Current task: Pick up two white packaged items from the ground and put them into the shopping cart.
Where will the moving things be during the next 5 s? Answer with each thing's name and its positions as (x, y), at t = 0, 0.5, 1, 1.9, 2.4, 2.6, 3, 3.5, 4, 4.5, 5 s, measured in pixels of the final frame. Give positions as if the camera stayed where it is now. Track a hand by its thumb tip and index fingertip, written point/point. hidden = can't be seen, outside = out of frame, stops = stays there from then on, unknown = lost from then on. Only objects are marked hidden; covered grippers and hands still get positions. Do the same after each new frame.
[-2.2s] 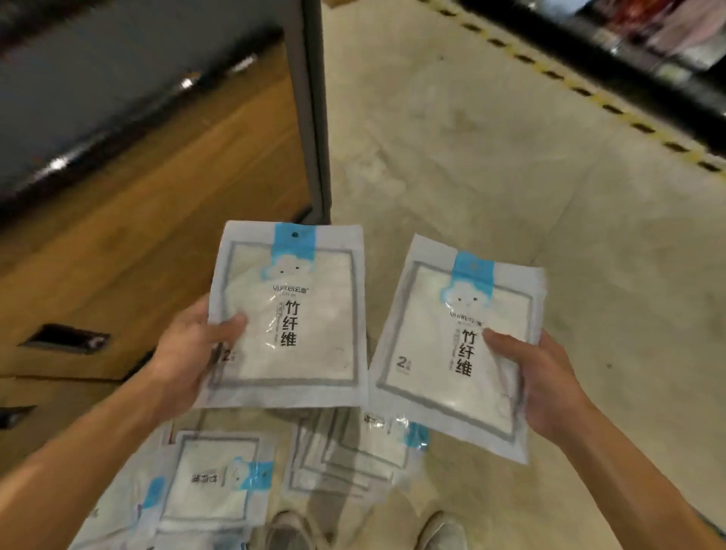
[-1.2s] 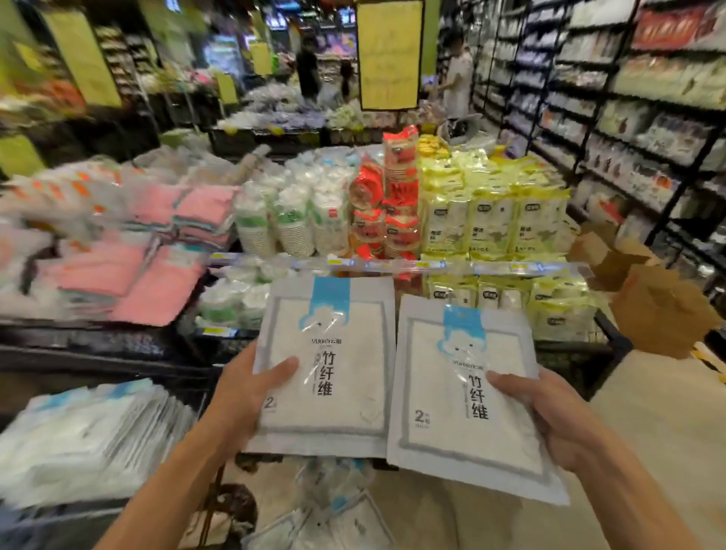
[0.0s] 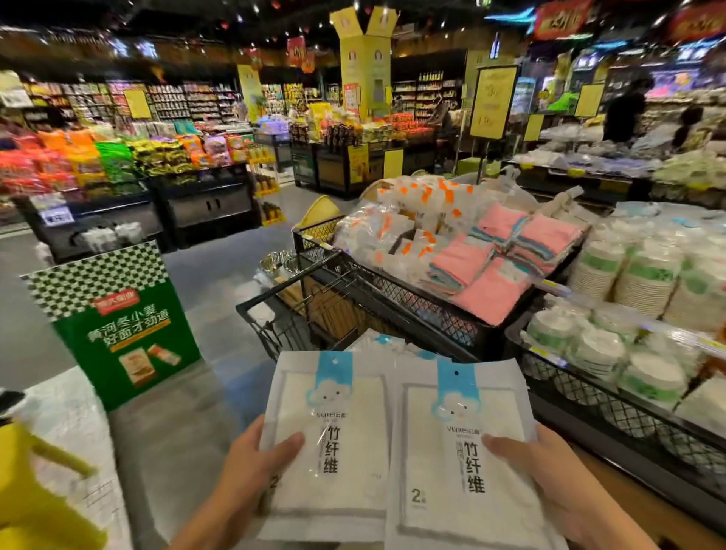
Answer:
white packaged cloth with blue tab: (329, 445) (309, 360) (345, 322) (369, 353) (369, 344) stops
white packaged cloth with blue tab: (468, 459) (426, 379) (427, 354) (413, 378) (409, 367) stops
left hand: (317, 441)/(302, 421) (292, 360)/(287, 353) (330, 323)/(332, 317) (358, 348)/(356, 344) (368, 343)/(368, 331) (378, 309)/(379, 303) (420, 274)/(423, 269) (502, 374)/(511, 362) (593, 496)/(601, 479) (613, 543)/(612, 521) outside
right hand: (483, 447)/(475, 424) (437, 366)/(437, 360) (438, 346)/(442, 345) (419, 370)/(428, 375) (417, 361)/(437, 356) (413, 330)/(429, 328) (442, 283)/(465, 283) (570, 428)/(621, 451) outside outside outside

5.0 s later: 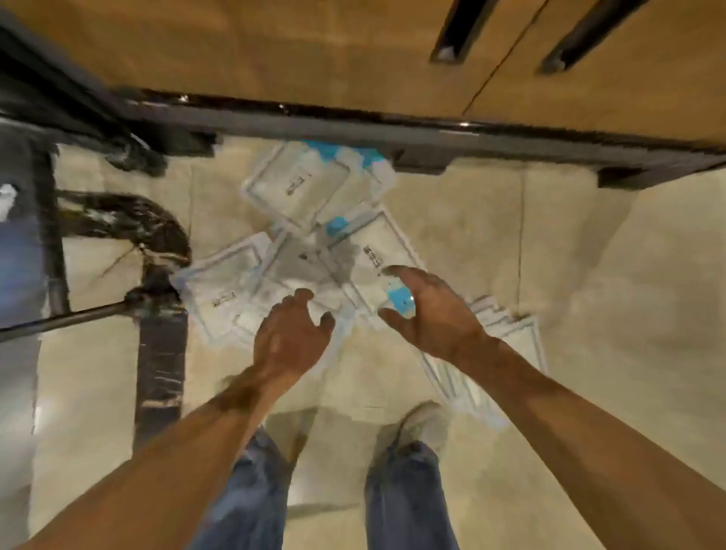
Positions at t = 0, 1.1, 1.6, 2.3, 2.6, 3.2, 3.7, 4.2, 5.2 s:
white packaged cloth with blue tab: (326, 263) (369, 259) (344, 244) (161, 194) hidden hidden hidden hidden hidden
white packaged cloth with blue tab: (374, 261) (413, 294) (429, 296) (446, 204) hidden hidden hidden hidden hidden
left hand: (327, 311)/(310, 295) (342, 277)/(341, 273) (332, 257)/(323, 246) (103, 218)/(95, 182) unknown
right hand: (383, 314)/(387, 274) (391, 293)/(390, 275) (423, 275)/(415, 261) (507, 165)/(491, 159) unknown

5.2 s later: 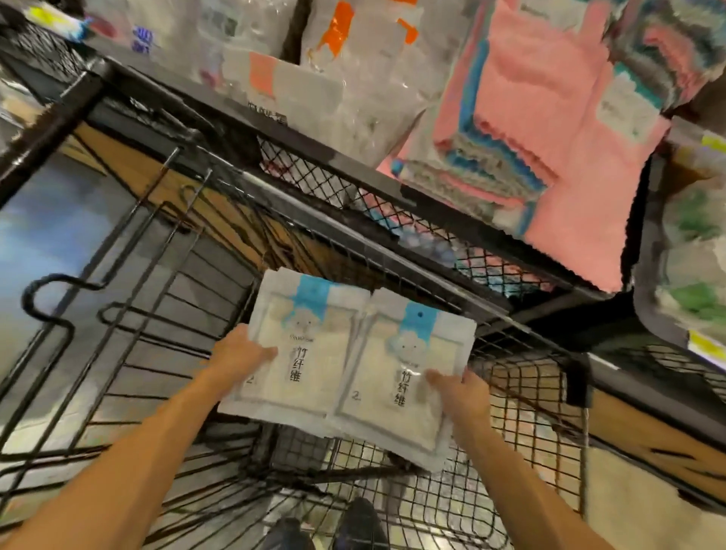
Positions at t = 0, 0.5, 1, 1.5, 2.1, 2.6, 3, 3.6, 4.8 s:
left hand: (276, 349)/(261, 341) (289, 355)/(273, 329) (326, 305)/(302, 255) unknown
right hand: (427, 377)/(436, 373) (420, 371)/(458, 365) (477, 359)/(518, 321) unknown

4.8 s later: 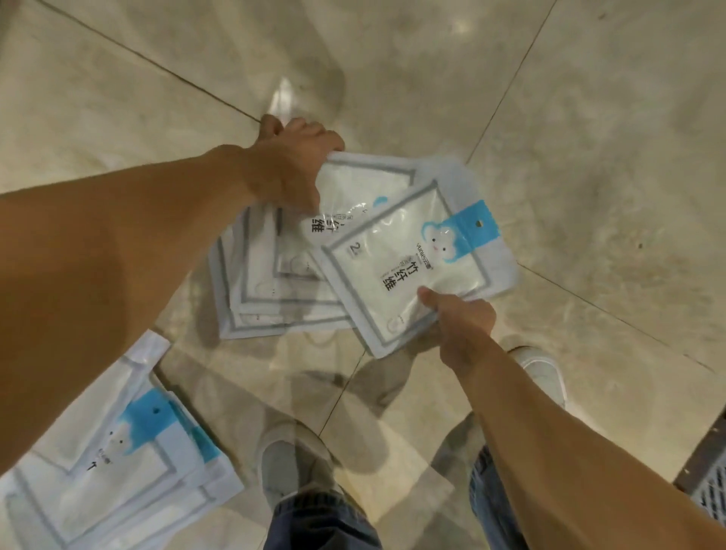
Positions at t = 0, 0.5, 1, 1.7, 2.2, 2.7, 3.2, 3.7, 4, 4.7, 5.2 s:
white packaged cloth with blue tab: (346, 210) (337, 201) outside hidden hidden hidden hidden hidden hidden hidden hidden
white packaged cloth with blue tab: (414, 259) (457, 278) (422, 81) hidden hidden hidden hidden hidden hidden hidden hidden
left hand: (309, 211)/(334, 153) (320, 177)/(327, 152) outside unknown
right hand: (414, 293)/(433, 295) (466, 309)/(479, 294) (491, 110)/(473, 72) unknown

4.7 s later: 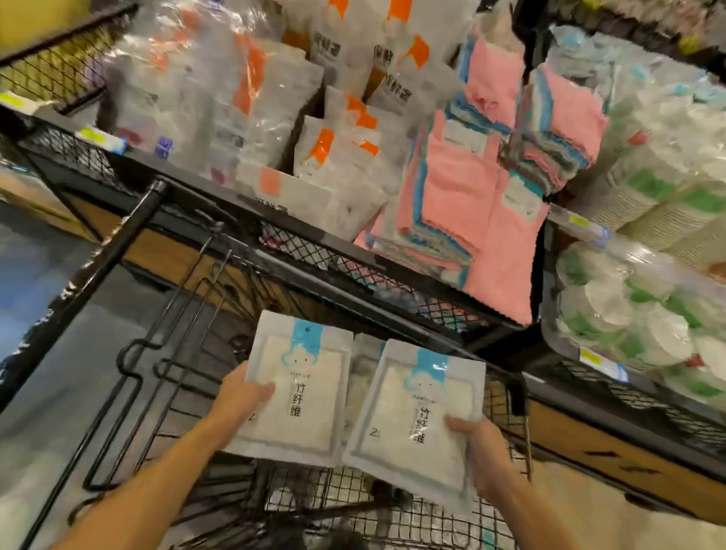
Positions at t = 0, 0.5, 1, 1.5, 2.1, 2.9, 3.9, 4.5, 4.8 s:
white packaged cloth with blue tab: (417, 421) (383, 404) (382, 399) stops
left hand: (271, 387)/(270, 370) (282, 389)/(267, 360) (302, 369)/(293, 346) (419, 288)/(403, 252) outside outside outside outside outside
right hand: (440, 424)/(442, 410) (397, 398)/(411, 397) (394, 375)/(414, 364) (485, 325)/(505, 310) outside outside outside outside outside

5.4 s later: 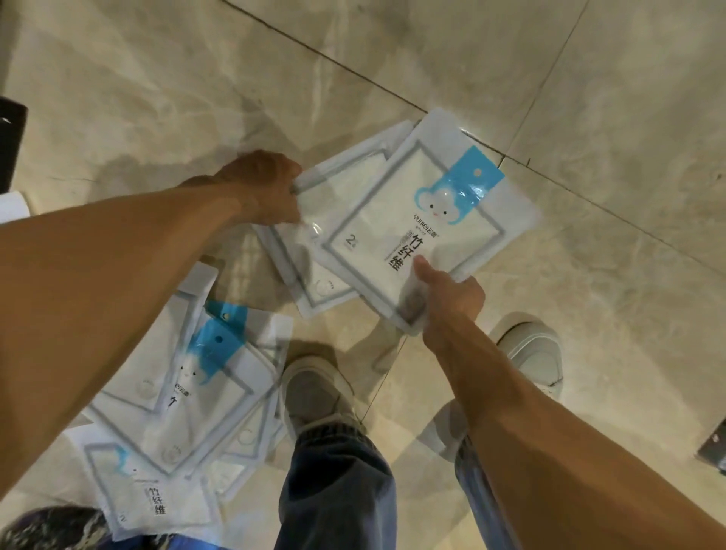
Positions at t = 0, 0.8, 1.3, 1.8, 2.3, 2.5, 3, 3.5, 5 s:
white packaged cloth with blue tab: (323, 221) (272, 161) hidden hidden hidden hidden hidden hidden hidden
white packaged cloth with blue tab: (422, 225) (473, 217) hidden hidden hidden hidden hidden hidden hidden
left hand: (300, 217)/(288, 199) (211, 145)/(209, 133) unknown
right hand: (412, 263)/(429, 274) (523, 223)/(511, 201) unknown

